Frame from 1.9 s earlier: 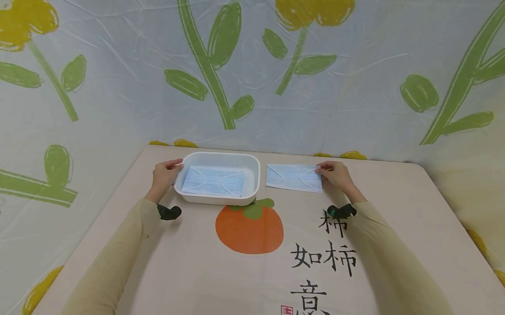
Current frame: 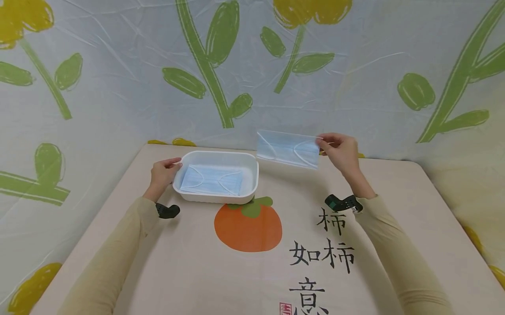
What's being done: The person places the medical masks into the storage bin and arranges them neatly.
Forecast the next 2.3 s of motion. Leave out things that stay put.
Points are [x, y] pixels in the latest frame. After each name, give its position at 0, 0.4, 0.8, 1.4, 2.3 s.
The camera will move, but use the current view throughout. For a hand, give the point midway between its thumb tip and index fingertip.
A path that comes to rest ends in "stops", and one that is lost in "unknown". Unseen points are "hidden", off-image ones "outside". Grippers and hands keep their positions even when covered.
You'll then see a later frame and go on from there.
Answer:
light blue medical mask: [288, 149] [269, 146] [246, 152] [223, 164] [212, 176]
right hand: [325, 139] [306, 137] [284, 140] [259, 152] [245, 165]

